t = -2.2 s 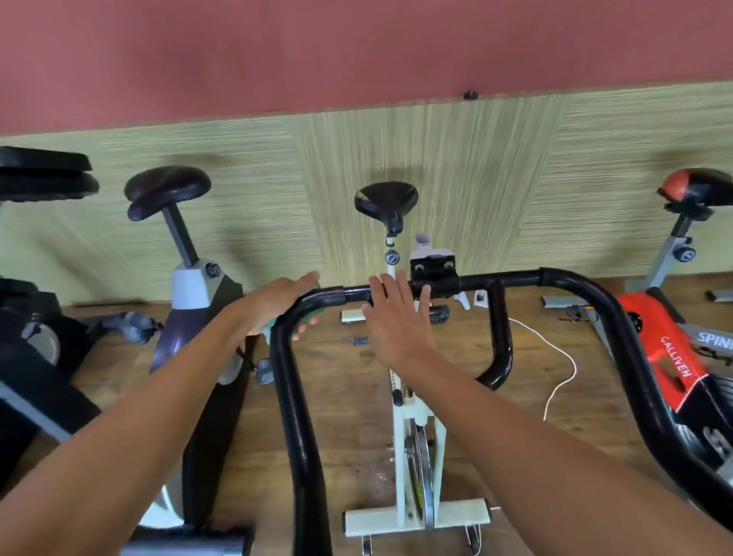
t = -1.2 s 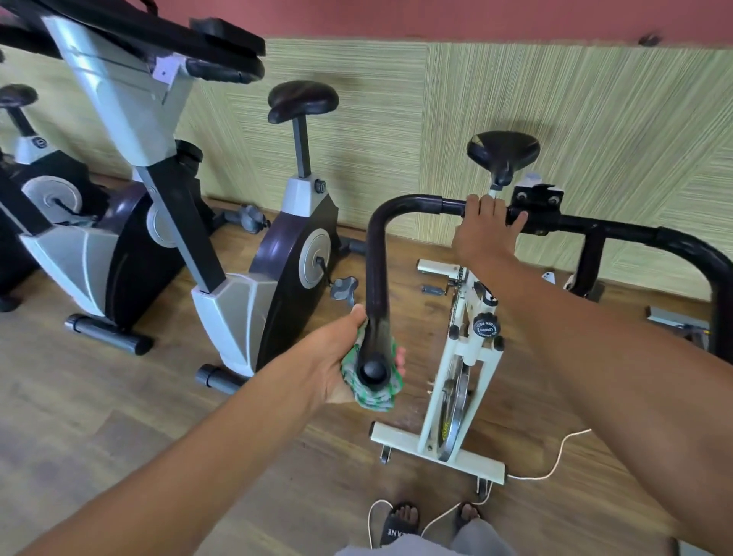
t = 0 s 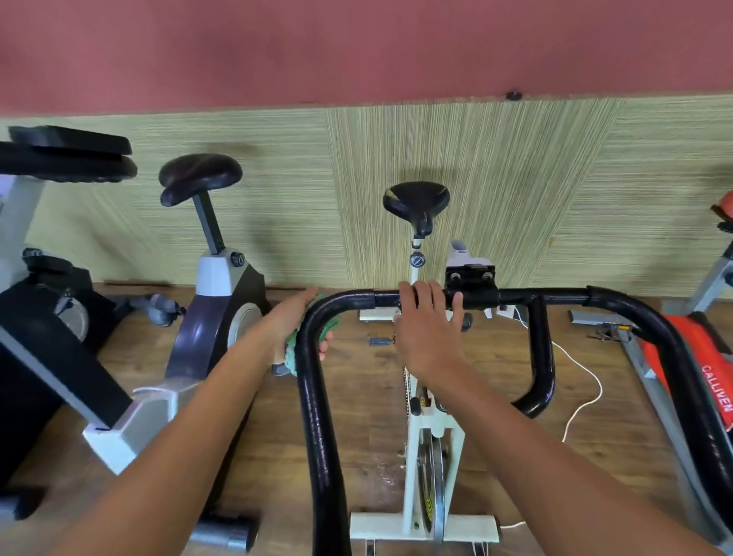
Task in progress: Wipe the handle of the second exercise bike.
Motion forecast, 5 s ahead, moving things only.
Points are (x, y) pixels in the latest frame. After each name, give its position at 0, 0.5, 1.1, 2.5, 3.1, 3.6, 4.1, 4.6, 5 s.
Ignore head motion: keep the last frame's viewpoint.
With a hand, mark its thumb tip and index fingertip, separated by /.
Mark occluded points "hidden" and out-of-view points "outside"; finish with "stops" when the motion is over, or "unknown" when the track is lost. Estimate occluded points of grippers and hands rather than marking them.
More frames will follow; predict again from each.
green checkered cloth: (305, 343) (376, 304) (384, 265) (400, 325) (454, 398) (538, 311) (547, 318) (533, 355) (523, 411)
left hand: (322, 286)/(336, 328) (384, 281)/(401, 281) (339, 290)/(327, 304) (333, 283)/(330, 309) stops
right hand: (403, 310)/(407, 274) (413, 257)/(396, 259) (367, 269)/(375, 241) (399, 340)/(423, 292) (451, 413)/(464, 373) (525, 314)/(550, 322) (541, 310)/(533, 327) (555, 327)/(509, 326) (540, 372)/(520, 372)

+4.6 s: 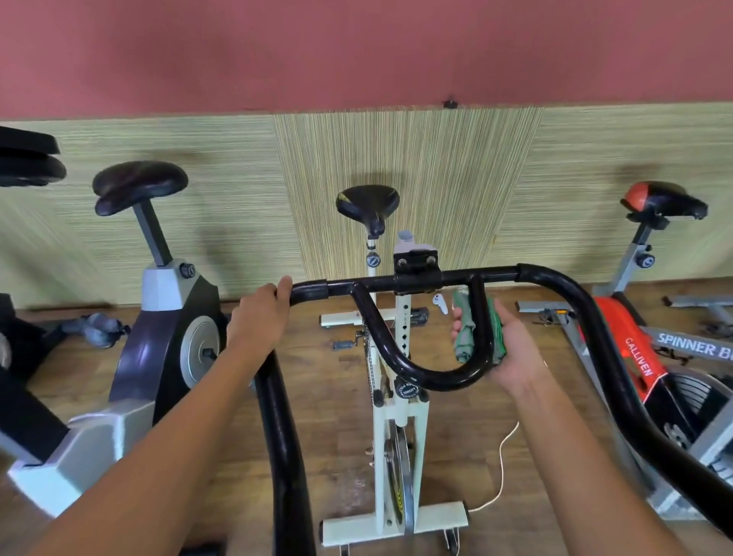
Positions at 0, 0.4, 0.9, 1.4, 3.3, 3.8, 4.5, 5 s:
green checkered cloth: (476, 328) (469, 376) (369, 326) (366, 427) hidden (426, 290) (480, 300) (526, 284)
right hand: (493, 301)/(454, 304) (482, 340)/(463, 340) (380, 298)/(350, 311) (367, 385)/(348, 396) (517, 261)/(503, 263) (506, 266)/(502, 264) (526, 245)/(508, 257) (536, 245)/(518, 256)

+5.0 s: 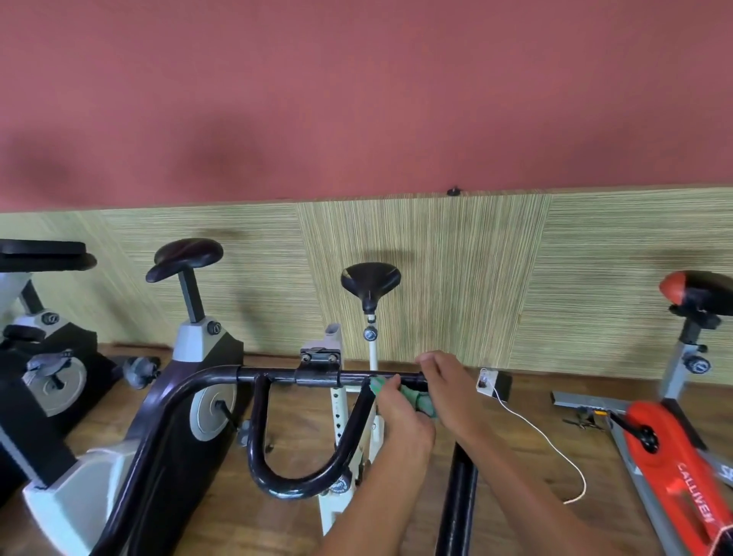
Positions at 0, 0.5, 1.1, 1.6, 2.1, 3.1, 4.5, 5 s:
green checkered cloth: (410, 395) (415, 402) (447, 434) (435, 531) outside (475, 511) (359, 366) (417, 363)
left hand: (406, 378)/(414, 376) (400, 372)/(427, 376) (457, 391)/(467, 396) (445, 531)/(447, 540) outside (431, 411)/(423, 416) (366, 414)/(352, 438) (371, 376)/(364, 369)
right hand: (425, 356)/(412, 364) (427, 356)/(414, 365) (459, 387)/(440, 370) (459, 388)/(441, 373) (458, 400)/(450, 380) (485, 466)/(447, 452) (350, 372)/(377, 379) (434, 313)/(399, 331)

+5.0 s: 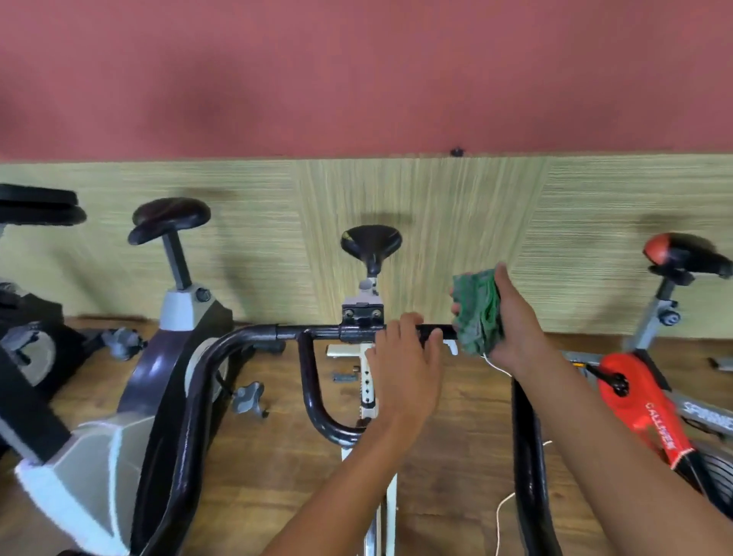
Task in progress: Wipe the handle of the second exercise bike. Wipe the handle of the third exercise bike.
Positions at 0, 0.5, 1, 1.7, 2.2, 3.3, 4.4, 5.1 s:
green checkered cloth: (476, 312) (628, 378) outside outside outside outside outside outside
left hand: (436, 325)/(423, 320) (622, 343)/(632, 322) outside outside outside outside outside outside
right hand: (497, 262)/(455, 281) (712, 342)/(611, 322) outside outside outside outside outside outside

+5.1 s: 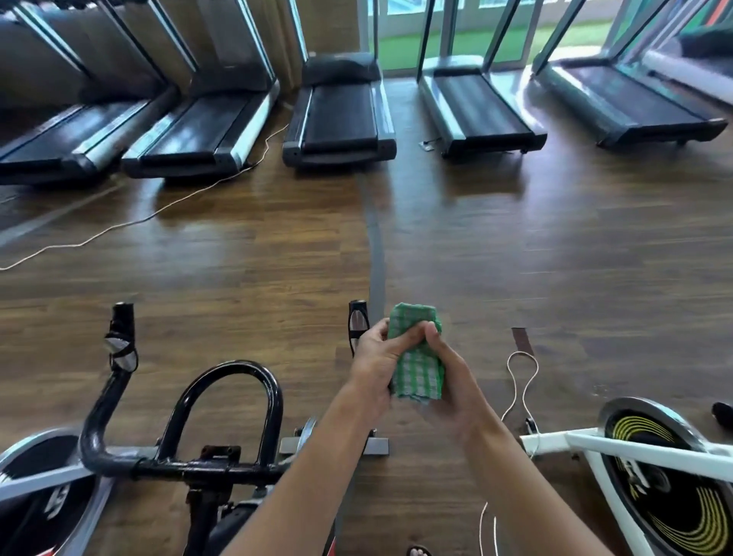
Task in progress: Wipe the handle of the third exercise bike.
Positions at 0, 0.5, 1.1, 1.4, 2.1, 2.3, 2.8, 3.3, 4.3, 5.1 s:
green checkered cloth: (416, 353) (379, 310) (371, 351) (373, 364) (323, 482) (296, 482) (364, 370) (365, 373) (367, 344) (362, 376)
left hand: (431, 325)/(421, 322) (347, 317)/(351, 304) (349, 317)/(354, 311) (348, 317)/(351, 311) (349, 316)/(354, 312) (349, 317)/(352, 313) (348, 317)/(351, 315) (349, 316)/(353, 314) (348, 317)/(350, 323) (352, 318)/(356, 294)
right hand: (417, 323)/(385, 330) (365, 297)/(370, 286) (359, 344)/(358, 339) (360, 352)/(366, 349) (357, 460)/(354, 462) (329, 451)/(340, 465) (366, 288)/(347, 316) (366, 289)/(355, 302) (366, 301)/(338, 334) (374, 337)/(340, 353)

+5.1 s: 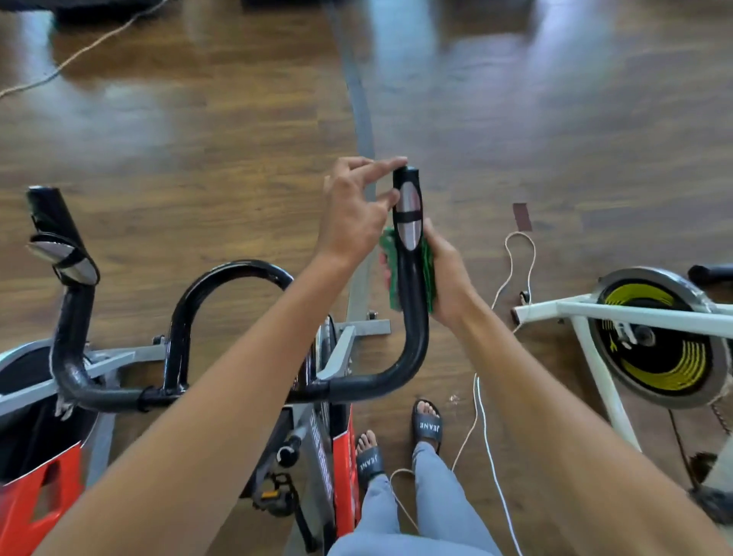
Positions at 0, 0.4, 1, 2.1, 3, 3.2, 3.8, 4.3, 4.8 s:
green checkered cloth: (409, 271) (371, 376) (421, 362) (397, 198) (396, 307) (387, 356) (391, 363) (411, 266) (421, 173)
left hand: (399, 194)/(402, 157) (395, 194)/(403, 163) (381, 194)/(377, 172) (384, 143)/(414, 179) (422, 301)/(399, 346) (405, 359)/(380, 378) (417, 377)/(375, 358) (436, 264)/(391, 269) (440, 169)/(394, 184)
right hand: (421, 220)/(379, 244) (389, 351)/(370, 361) (430, 319)/(405, 334) (411, 172)/(408, 172) (417, 173)/(408, 171) (417, 174)/(408, 169) (416, 174)/(407, 171) (413, 175)/(417, 179) (456, 112)/(424, 181)

